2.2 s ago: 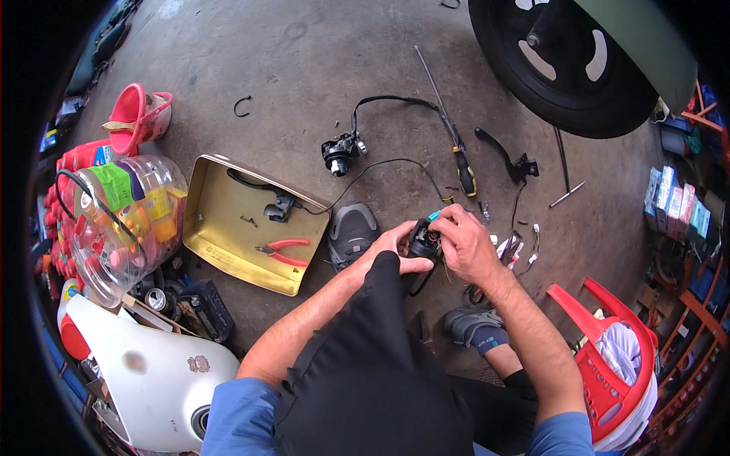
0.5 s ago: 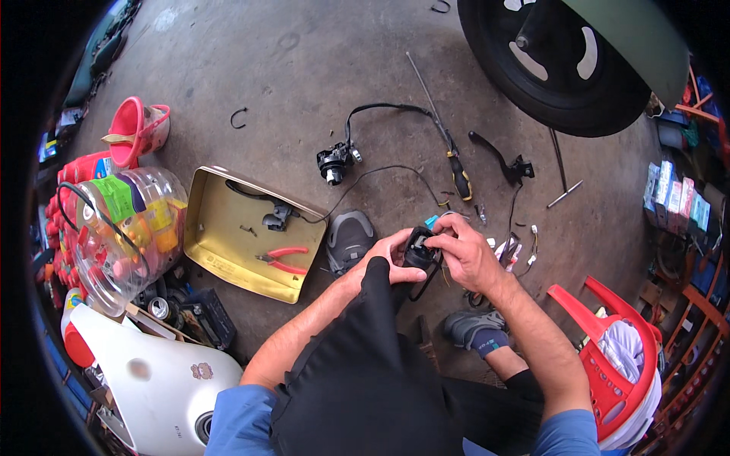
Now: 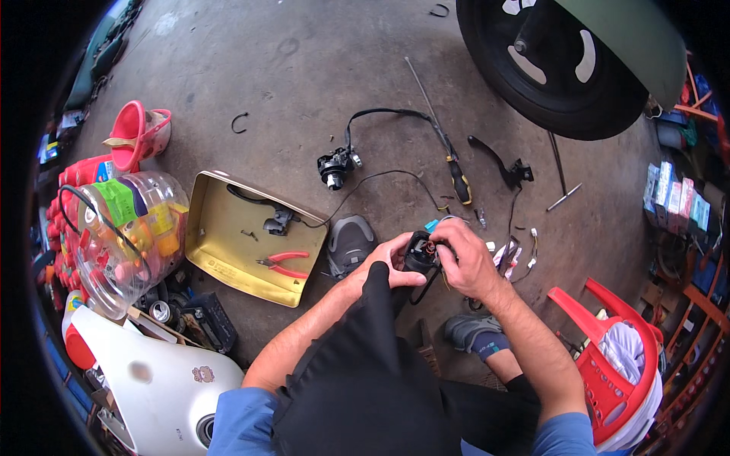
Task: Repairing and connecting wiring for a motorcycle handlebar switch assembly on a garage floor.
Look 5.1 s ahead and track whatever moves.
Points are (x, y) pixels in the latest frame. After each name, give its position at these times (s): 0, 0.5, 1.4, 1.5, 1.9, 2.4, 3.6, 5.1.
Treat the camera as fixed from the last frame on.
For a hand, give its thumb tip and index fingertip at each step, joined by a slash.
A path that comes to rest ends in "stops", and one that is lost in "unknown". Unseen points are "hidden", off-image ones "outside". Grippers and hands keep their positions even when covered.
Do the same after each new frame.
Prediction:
black handlebar switch assembly with grip and cable: (421, 254) (423, 255) (419, 248) (420, 248) (417, 243) (403, 212) (382, 195) (383, 207)
left hand: (424, 283)/(428, 242) (426, 283)/(432, 246) (424, 273)/(428, 241) (424, 273)/(428, 241) (425, 267)/(427, 235) (412, 229)/(394, 203) (384, 214)/(358, 178) (446, 282)/(441, 277)
right hand: (445, 249)/(435, 235) (435, 248)/(432, 230) (437, 239)/(433, 228) (432, 241)/(431, 228) (425, 232)/(429, 223) (435, 239)/(431, 232) (487, 286)/(486, 279) (461, 272)/(459, 272)

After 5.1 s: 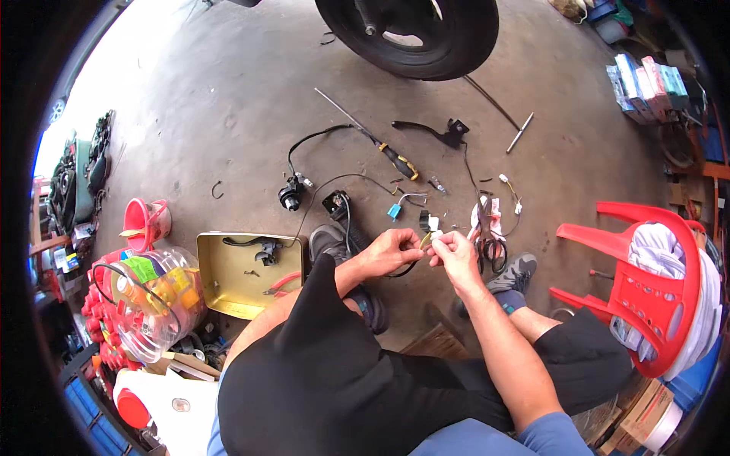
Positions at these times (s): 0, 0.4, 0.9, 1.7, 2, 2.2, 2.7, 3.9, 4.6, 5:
left hand: (422, 254)/(417, 253) (420, 250)/(417, 250) (420, 246)/(418, 249) (422, 242)/(421, 246) (422, 240)/(422, 246) (421, 240)/(422, 245) (422, 241)/(421, 246) (421, 237)/(421, 244) stops

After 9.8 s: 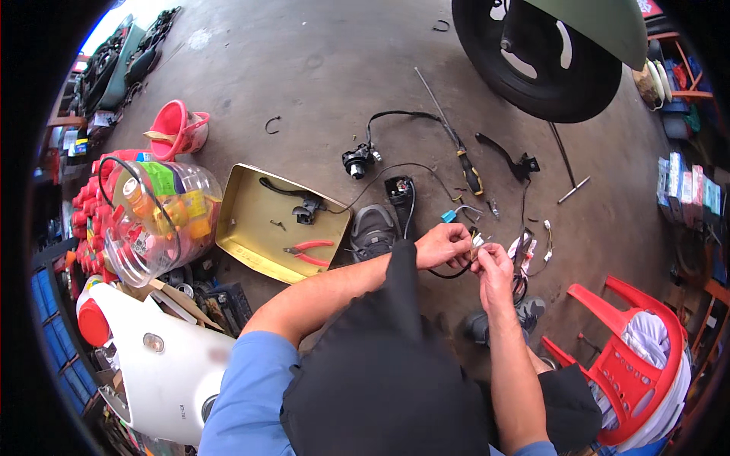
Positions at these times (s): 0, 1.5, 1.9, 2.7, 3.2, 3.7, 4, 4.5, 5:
left hand: (472, 242)/(469, 248) (472, 244)/(467, 248) (474, 244)/(470, 248) (471, 244)/(468, 243) (472, 249)/(467, 248) (468, 241)/(464, 247) (464, 236)/(461, 242) (462, 233)/(460, 238) (461, 231)/(459, 236)
right hand: (482, 249)/(482, 248) (476, 247)/(476, 246) (477, 247)/(477, 246) (471, 250)/(472, 248) (463, 255)/(466, 252) (468, 252)/(470, 250) (476, 249)/(474, 250) (485, 247)/(476, 248) (492, 251)/(488, 247)

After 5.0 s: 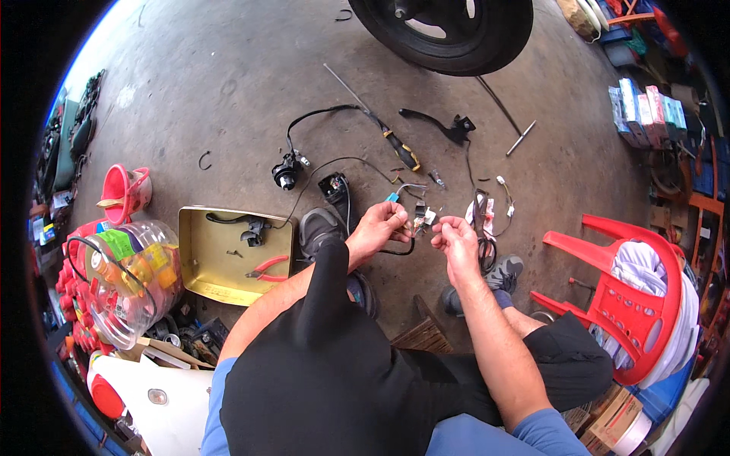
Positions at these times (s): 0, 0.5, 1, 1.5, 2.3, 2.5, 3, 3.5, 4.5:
left hand: (406, 212)/(406, 217) (408, 213)/(408, 217) (414, 220)/(413, 223) (415, 223)/(411, 219) (417, 229)/(415, 228) (419, 230)/(415, 229) (419, 231)/(416, 230) (418, 231)/(415, 230) (414, 216)/(412, 221)
right hand: (446, 223)/(440, 220) (414, 231)/(419, 223) (415, 233)/(417, 231) (414, 233)/(416, 235) (423, 227)/(424, 227) (421, 229)/(421, 228) (423, 225)/(424, 225) (424, 224)/(425, 224) (424, 237)/(425, 232)

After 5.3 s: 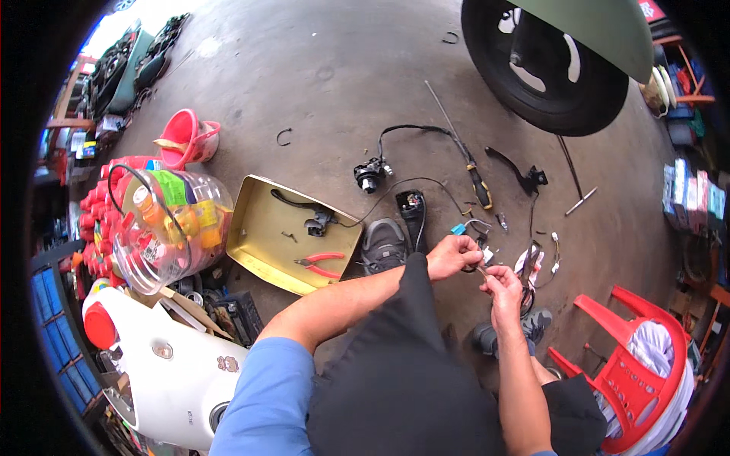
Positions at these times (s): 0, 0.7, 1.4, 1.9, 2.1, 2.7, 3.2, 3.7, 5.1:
black-handled scissors: (528, 277) (528, 277) (528, 277) (528, 277) (528, 277) (528, 277) (528, 277) (528, 277) (534, 290)
left hand: (482, 254)/(477, 258) (481, 258)/(479, 260) (477, 271)/(478, 261) (482, 265)/(486, 256) (481, 265)/(483, 256) (480, 258)/(483, 254) (480, 257)/(481, 254) (479, 257)/(479, 254) (469, 251)/(468, 257)
right hand: (489, 276)/(490, 271) (485, 237)/(489, 230) (414, 214)/(434, 197) (422, 211)/(433, 198) (420, 212)/(434, 195) (426, 214)/(435, 200) (425, 213)/(435, 201) (438, 210)/(449, 196) (529, 297)/(531, 305)

